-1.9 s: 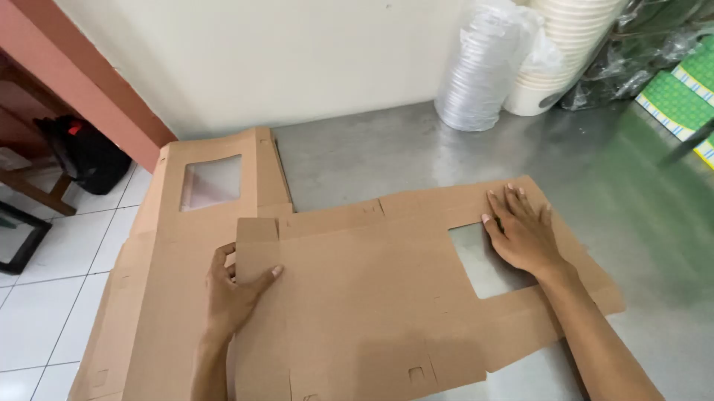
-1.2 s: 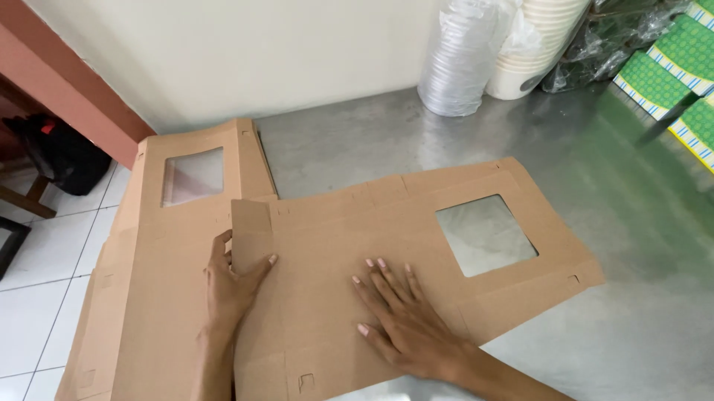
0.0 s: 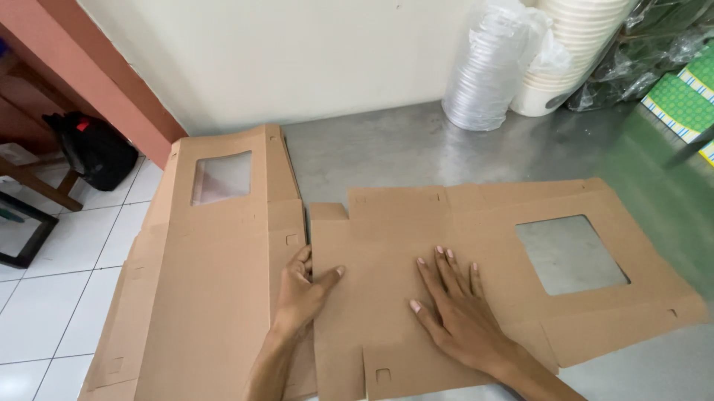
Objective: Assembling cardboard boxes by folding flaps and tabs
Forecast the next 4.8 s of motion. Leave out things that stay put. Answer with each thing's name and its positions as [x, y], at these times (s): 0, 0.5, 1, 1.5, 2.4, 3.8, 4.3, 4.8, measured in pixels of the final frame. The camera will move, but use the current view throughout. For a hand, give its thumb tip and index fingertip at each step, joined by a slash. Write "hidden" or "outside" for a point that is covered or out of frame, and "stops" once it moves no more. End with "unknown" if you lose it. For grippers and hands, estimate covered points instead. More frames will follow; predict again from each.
flat brown cardboard box blank with window: [485, 278] [527, 247] [404, 285] [375, 291] [337, 275] [384, 267] [376, 264] [362, 286]
left hand: [344, 268]/[337, 252] outside/[504, 353] outside [201, 339]/[222, 343] [254, 307]/[225, 268] [288, 240]/[236, 225] [261, 228]/[235, 217] [282, 259]/[270, 198]
right hand: [414, 304]/[419, 257] [469, 170]/[440, 173] [615, 197]/[541, 204] [533, 311]/[517, 296] [468, 282]/[481, 240] [521, 290]/[534, 248] [514, 285]/[519, 246] [505, 298]/[504, 254]

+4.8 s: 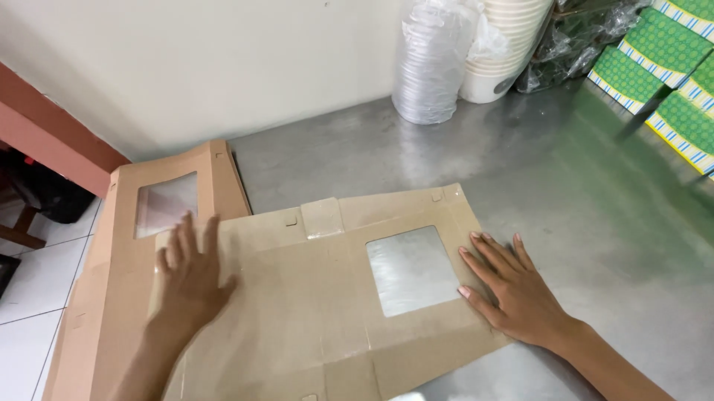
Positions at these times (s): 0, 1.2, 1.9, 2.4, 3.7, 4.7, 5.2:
flat brown cardboard box blank with window: [318, 299] [261, 326] [261, 293] [259, 330] [242, 316] [233, 326] [235, 325]
left hand: [235, 279]/[213, 218] [410, 355]/[370, 245] [442, 336]/[396, 212] [434, 348]/[391, 241] [406, 302]/[375, 240] [398, 359]/[368, 243] [399, 356]/[368, 244]
right hand: [463, 292]/[459, 247] [424, 258]/[412, 239] [404, 281]/[387, 242] [411, 292]/[393, 255] [383, 238]/[379, 203] [414, 352]/[409, 298] [399, 287]/[398, 242]

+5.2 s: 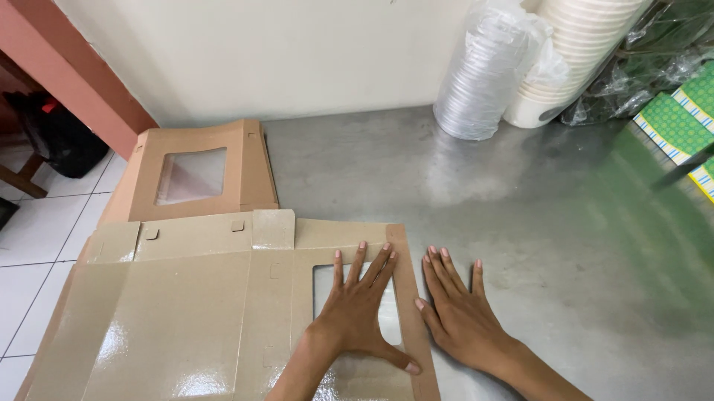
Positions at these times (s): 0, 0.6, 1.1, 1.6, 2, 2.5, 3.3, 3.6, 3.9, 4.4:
left hand: [417, 376]/[394, 253] [416, 376]/[394, 251] [417, 375]/[395, 252] [419, 376]/[395, 252] [418, 375]/[395, 252] [417, 374]/[394, 252] [426, 370]/[394, 245] [401, 395]/[381, 278] outside/[299, 342] outside/[184, 394]
right hand: [418, 302]/[424, 256] [405, 239]/[424, 205] [419, 328]/[431, 272] [421, 325]/[432, 272] [408, 244]/[429, 206] [414, 304]/[424, 251] [432, 356]/[413, 320] [454, 329]/[451, 315] [454, 318]/[452, 313] [438, 297]/[436, 282]

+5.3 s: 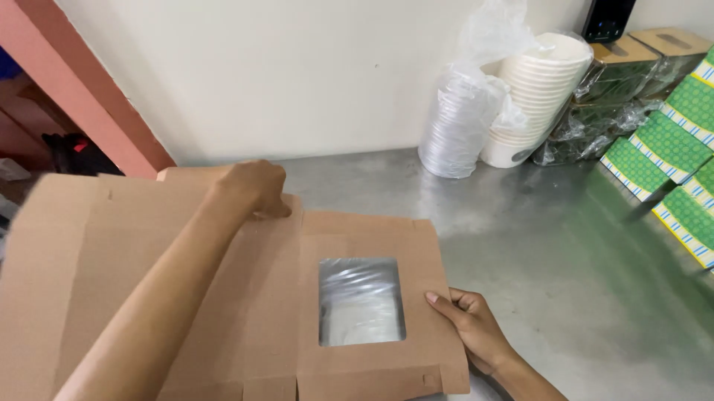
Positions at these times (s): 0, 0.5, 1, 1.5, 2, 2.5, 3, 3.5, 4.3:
flat brown cardboard box blank with window: [248, 301] [274, 308] stops
left hand: [275, 210]/[264, 205] [413, 365]/[408, 274] [418, 369]/[408, 277] [417, 369]/[410, 262] [403, 374]/[401, 268] [410, 357]/[404, 270] [414, 345]/[403, 267] [414, 347]/[401, 272] [413, 348]/[402, 275]
right hand: [428, 295]/[417, 307] [424, 308]/[431, 308] [436, 301]/[422, 288] [444, 318]/[414, 284] [411, 354]/[403, 282] [413, 324]/[406, 283] [411, 300]/[407, 281] [409, 251]/[418, 250] [416, 326]/[417, 268]

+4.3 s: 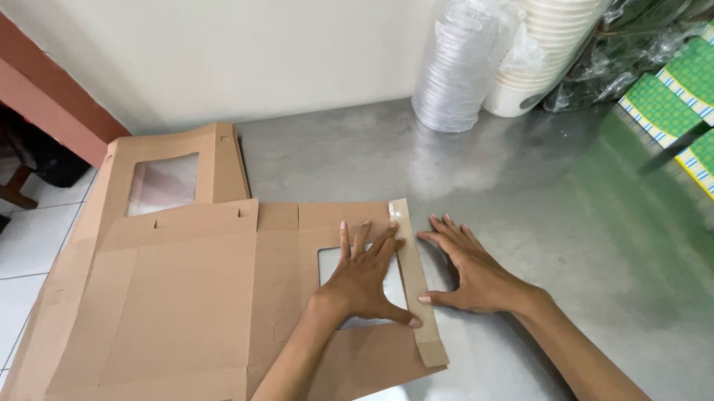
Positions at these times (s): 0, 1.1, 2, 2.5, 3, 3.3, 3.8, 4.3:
left hand: [418, 331]/[402, 247] [416, 290]/[397, 261] [405, 281]/[400, 260] [418, 321]/[403, 248] [416, 323]/[403, 262] stops
right hand: [419, 303]/[418, 238] [406, 219]/[427, 229] [422, 286]/[421, 242] [426, 331]/[416, 236] [411, 219]/[426, 193] [416, 245]/[426, 200] [422, 313]/[425, 231] [423, 315]/[426, 237]

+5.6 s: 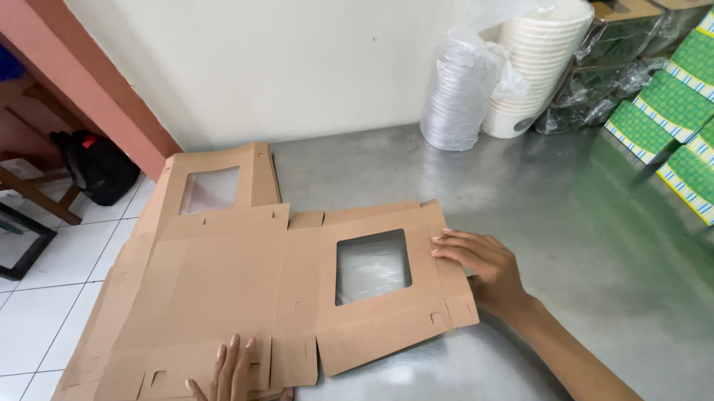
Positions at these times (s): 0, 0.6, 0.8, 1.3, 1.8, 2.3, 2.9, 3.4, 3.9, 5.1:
flat brown cardboard box blank with window: [279, 284] [245, 264] [258, 207] [360, 184] [366, 224] stops
left hand: [287, 381]/[256, 344] [248, 250]/[235, 251] [287, 145]/[275, 149] [455, 184]/[453, 160] [426, 316]/[425, 289] [420, 392]/[404, 371] outside/[432, 351] [435, 350]/[431, 354] [435, 352]/[434, 352] [436, 357]/[432, 357]
right hand: [437, 264]/[436, 255] [446, 279]/[446, 267] [449, 284]/[448, 278] [398, 343]/[410, 318] [402, 348]/[399, 329] [474, 393]/[468, 380] [445, 353]/[441, 346] [445, 342]/[438, 316] [446, 366]/[434, 316] [442, 344]/[432, 315]

